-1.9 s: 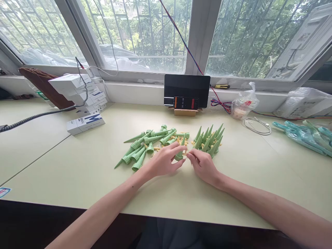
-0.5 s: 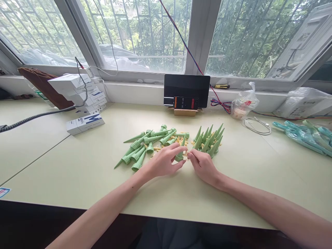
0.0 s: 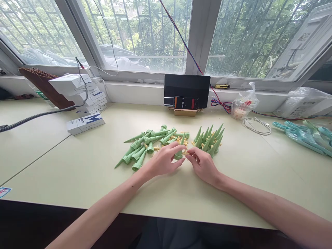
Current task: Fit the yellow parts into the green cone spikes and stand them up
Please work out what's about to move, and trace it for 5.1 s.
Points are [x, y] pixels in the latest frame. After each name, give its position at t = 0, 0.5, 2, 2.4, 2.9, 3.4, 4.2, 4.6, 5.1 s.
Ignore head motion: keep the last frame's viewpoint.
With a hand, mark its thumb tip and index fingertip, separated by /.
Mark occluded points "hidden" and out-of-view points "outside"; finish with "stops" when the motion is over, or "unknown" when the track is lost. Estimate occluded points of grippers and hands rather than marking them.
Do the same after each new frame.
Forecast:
left hand: [184, 158]/[187, 151] [184, 159]/[188, 152] [187, 156]/[188, 155] [186, 157]/[183, 157] stops
right hand: [188, 155]/[188, 157] [189, 155]/[189, 159] [189, 156]/[187, 156] [188, 157]/[187, 160] [189, 157]/[189, 164] [189, 157]/[192, 166] [188, 157]/[188, 162] stops

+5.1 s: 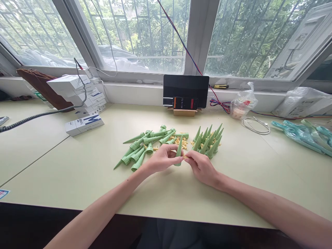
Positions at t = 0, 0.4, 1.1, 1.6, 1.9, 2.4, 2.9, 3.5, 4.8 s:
green cone spike: [179, 151] [179, 151] [182, 156] [186, 158] [186, 157] [188, 137] [190, 131] [193, 133] [194, 137]
left hand: [187, 160]/[184, 159] [187, 159]/[183, 160] [183, 159]/[182, 162] [184, 161]/[189, 162] [186, 162]/[189, 160] [177, 146]/[179, 146] [178, 150]/[181, 151] [178, 152]/[183, 152] [179, 152]/[183, 154]
right hand: [187, 158]/[189, 164] [187, 158]/[189, 164] [189, 154]/[187, 152] [189, 157]/[188, 157] [190, 155]/[188, 156] [189, 138]/[190, 141] [189, 124]/[190, 128] [193, 127]/[192, 131] [191, 124]/[194, 129]

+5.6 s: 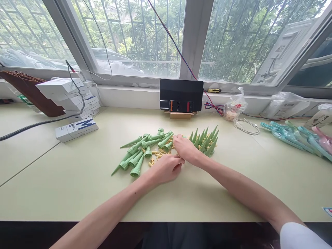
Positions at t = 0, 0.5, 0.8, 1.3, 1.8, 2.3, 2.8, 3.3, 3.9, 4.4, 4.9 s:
green cone spike: hidden hidden hidden hidden [172, 134] [170, 126] [177, 153] [181, 149] [168, 141] [166, 142] [167, 143]
left hand: [178, 165]/[183, 169] [178, 165]/[184, 168] [178, 164]/[184, 167] [178, 164]/[183, 168] [178, 163]/[182, 168] [172, 154]/[168, 159] [167, 142]/[170, 143] [178, 149]/[178, 159] [172, 139]/[174, 141] [169, 138]/[173, 140] [171, 137]/[171, 143]
right hand: [183, 153]/[176, 145] [181, 146]/[176, 143] [180, 148]/[176, 143] [180, 148]/[175, 143] [178, 144]/[170, 131] [169, 132]/[166, 124] [179, 154]/[178, 150] [181, 150]/[181, 148] [180, 152]/[178, 149] [173, 165]/[181, 172] [173, 167]/[173, 171]

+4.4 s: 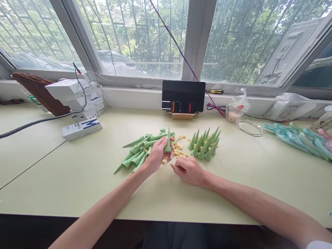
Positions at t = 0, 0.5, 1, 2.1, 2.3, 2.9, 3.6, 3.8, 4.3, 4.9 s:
green cone spike: [168, 142] [169, 143] [166, 139] [169, 144] [170, 144] [172, 145] stops
small yellow part: hidden hidden hidden [178, 157] [178, 158] [178, 157] [179, 156] [179, 153] [182, 152] [182, 151]
right hand: [174, 165]/[182, 172] [174, 167]/[174, 171] [180, 159]/[187, 167] [181, 159]/[176, 158] [181, 160]/[177, 159] [180, 162]/[179, 160] [182, 157]/[178, 156] [182, 157]/[177, 157] [186, 154]/[181, 153] [187, 155]/[182, 155]

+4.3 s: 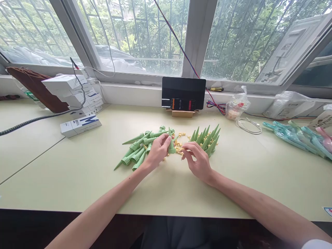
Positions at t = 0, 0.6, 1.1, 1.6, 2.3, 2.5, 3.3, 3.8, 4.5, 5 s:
left hand: [173, 136]/[174, 140] [176, 138]/[175, 142] [176, 138]/[175, 144] [177, 138]/[175, 144] [176, 141]/[174, 146] [176, 142]/[175, 146] [178, 144]/[174, 149] [176, 143]/[172, 149] [175, 143]/[170, 149] [176, 143]/[170, 149]

